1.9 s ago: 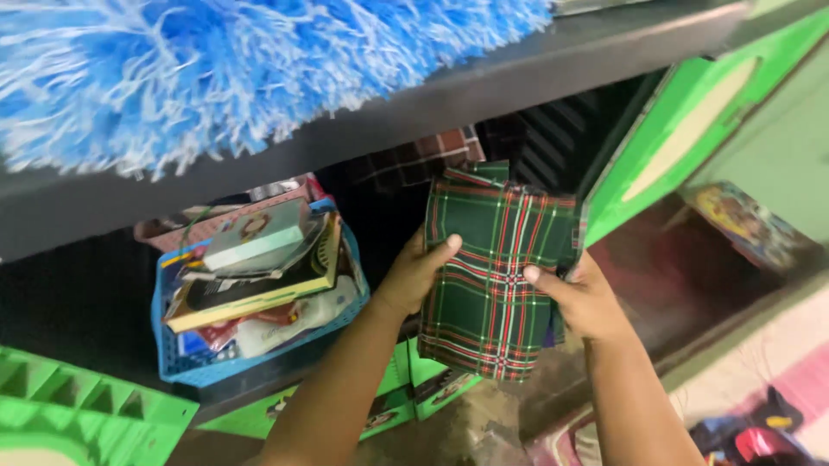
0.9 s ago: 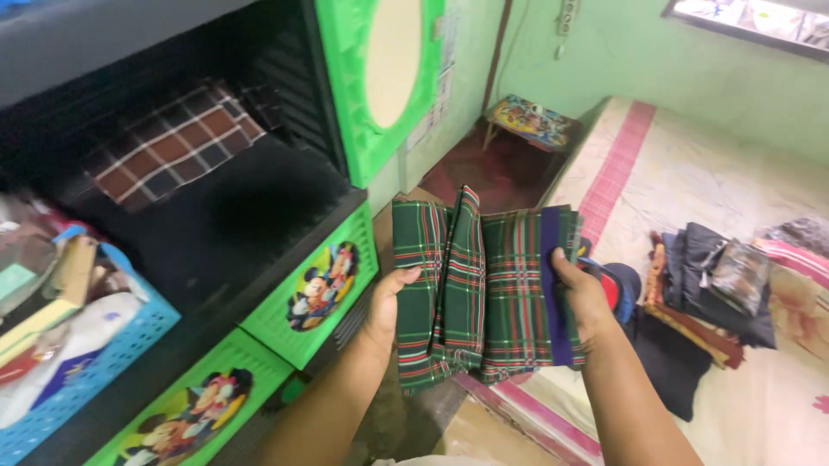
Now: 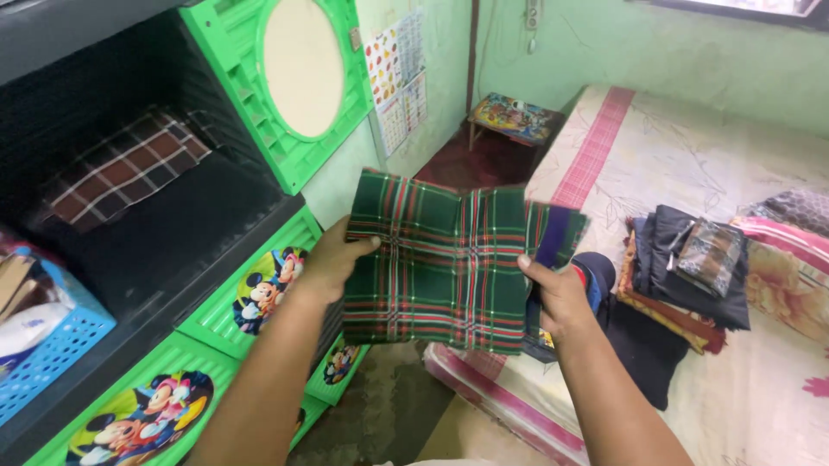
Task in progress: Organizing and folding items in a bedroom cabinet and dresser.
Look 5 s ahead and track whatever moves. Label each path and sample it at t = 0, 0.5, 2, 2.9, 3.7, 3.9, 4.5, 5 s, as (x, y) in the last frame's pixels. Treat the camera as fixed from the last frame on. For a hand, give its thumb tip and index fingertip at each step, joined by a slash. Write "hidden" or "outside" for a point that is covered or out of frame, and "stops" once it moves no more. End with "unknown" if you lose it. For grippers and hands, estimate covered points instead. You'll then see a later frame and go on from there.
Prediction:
green plaid cloth: (447, 265) (438, 291) (423, 287) (407, 226) (381, 231) (405, 265) (414, 244) (387, 240)
left hand: (381, 242)/(372, 214) (410, 268)/(419, 264) (443, 288)/(424, 239) (332, 191)/(352, 172) (296, 182)/(311, 170) (315, 199)/(332, 197) (353, 224)/(359, 206) (337, 251)/(324, 214)
right hand: (520, 261)/(518, 241) (453, 248)/(440, 252) (433, 248)/(425, 252) (573, 212)/(492, 179) (444, 241)/(440, 203) (453, 226)/(448, 206) (482, 230)/(517, 189) (451, 242)/(457, 209)

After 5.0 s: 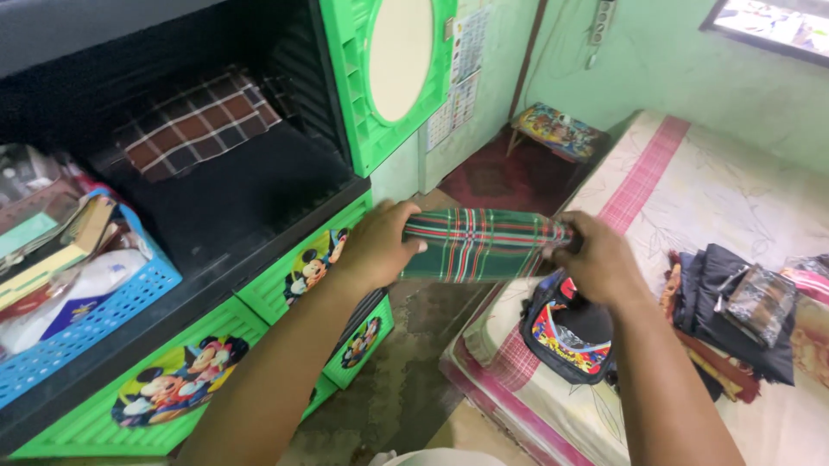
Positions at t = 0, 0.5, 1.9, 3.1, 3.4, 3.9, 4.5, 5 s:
green plaid cloth: (479, 243) (484, 299) (475, 255) (589, 302) (602, 294) (598, 293) (568, 342) (661, 396)
left hand: (425, 247)/(417, 204) (467, 287)/(477, 247) (513, 285)/(489, 231) (542, 217)/(553, 202) (524, 216)/(548, 213) (534, 225)/(540, 228) (527, 275)/(530, 284) (630, 351)/(638, 331)
right hand: (548, 256)/(559, 221) (497, 230)/(488, 196) (513, 238)/(493, 226) (643, 349)/(611, 291) (668, 329)/(648, 297) (692, 314)/(679, 280) (647, 359)/(631, 353) (759, 450)/(735, 436)

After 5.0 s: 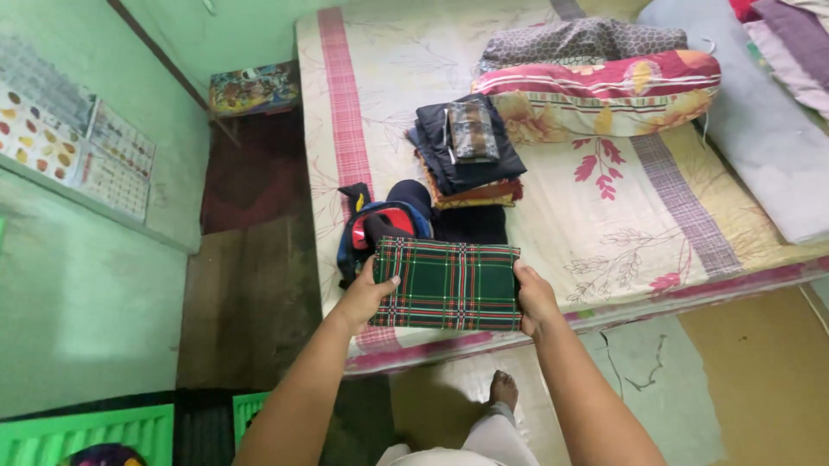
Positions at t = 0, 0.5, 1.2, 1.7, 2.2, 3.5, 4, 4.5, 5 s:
green plaid cloth: (447, 285) (529, 289) (551, 228) (533, 234) (538, 222) hidden hidden hidden hidden
left hand: (399, 280)/(395, 254) (487, 292)/(483, 279) (531, 204)/(532, 192) (541, 256)/(533, 230) (491, 244)/(479, 220) outside outside outside outside
right hand: (518, 262)/(504, 263) (566, 272)/(562, 274) (573, 256)/(573, 251) (550, 273)/(547, 273) (541, 248)/(565, 232) (47, 428)/outside outside outside outside

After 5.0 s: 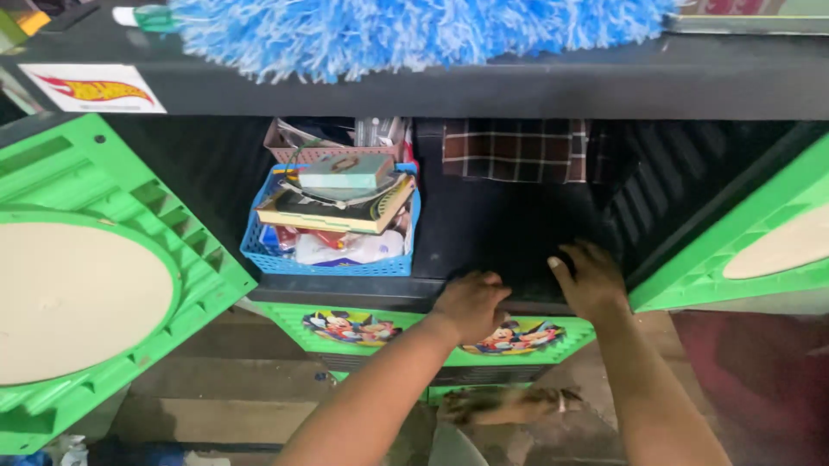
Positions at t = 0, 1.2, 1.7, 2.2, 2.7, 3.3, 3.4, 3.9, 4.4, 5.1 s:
brown plaid cloth: (514, 150) hidden (509, 129) (378, 204) (475, 312) (537, 417) (512, 433) (267, 441) outside outside
left hand: (507, 318)/(507, 295) (515, 224)/(505, 213) (514, 184)/(469, 149) (425, 249)/(436, 227) (454, 353)/(478, 317) outside/(540, 420) outside/(498, 421) outside/(198, 435) outside outside
right hand: (555, 261)/(565, 245) (527, 163)/(532, 139) (542, 125)/(558, 96) (440, 274)/(428, 239) (523, 301)/(533, 286) (525, 433)/(542, 361) (514, 423)/(523, 367) (279, 433)/(255, 411) outside outside

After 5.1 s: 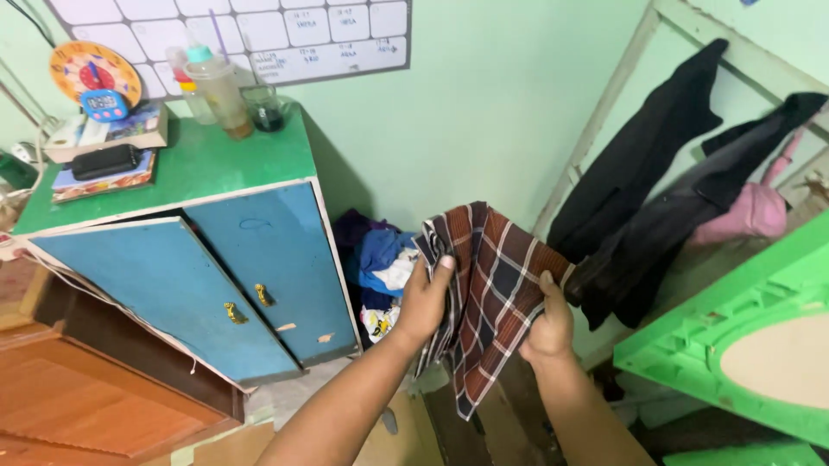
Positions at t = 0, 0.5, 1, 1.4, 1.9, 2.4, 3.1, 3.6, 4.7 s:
brown plaid cloth: (490, 295) (483, 278) (474, 250) (457, 245) (405, 245) (429, 243) (401, 276) (387, 288) (280, 292)
left hand: (448, 261)/(444, 247) (429, 244)/(429, 237) (418, 206)/(425, 206) (409, 192)/(421, 198) (409, 191)/(419, 198) (422, 199)/(434, 203) (368, 235)/(364, 218) (360, 256)/(354, 242) (223, 330)/(217, 329)
right hand: (547, 272)/(523, 253) (550, 252)/(528, 238) (555, 218)/(550, 210) (540, 223)/(533, 218) (445, 221)/(467, 193) (430, 228)/(441, 206) (418, 204)/(419, 207) (358, 231)/(357, 235) (273, 189)/(266, 185)

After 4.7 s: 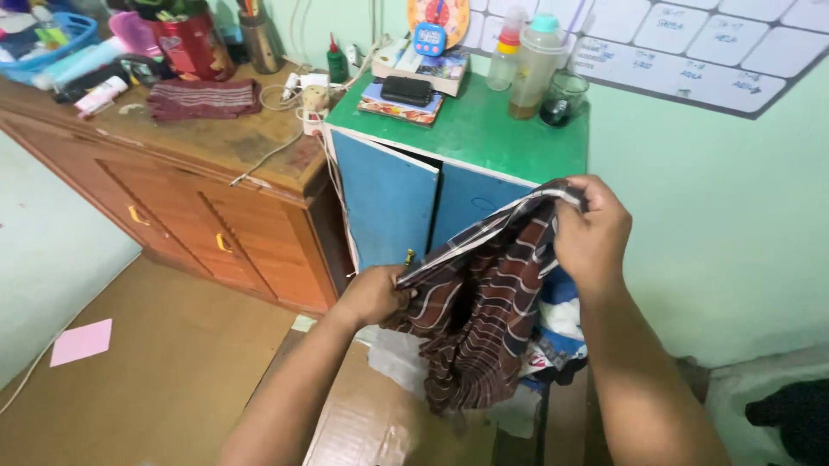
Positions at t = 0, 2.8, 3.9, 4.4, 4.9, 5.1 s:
brown plaid cloth: (490, 298) (191, 289) (73, 284) (46, 286) (39, 233) (77, 212)
left hand: (414, 293)/(408, 286) outside (53, 204)/(57, 205) (33, 204)/(39, 207) outside/(16, 280) outside/(1, 291)

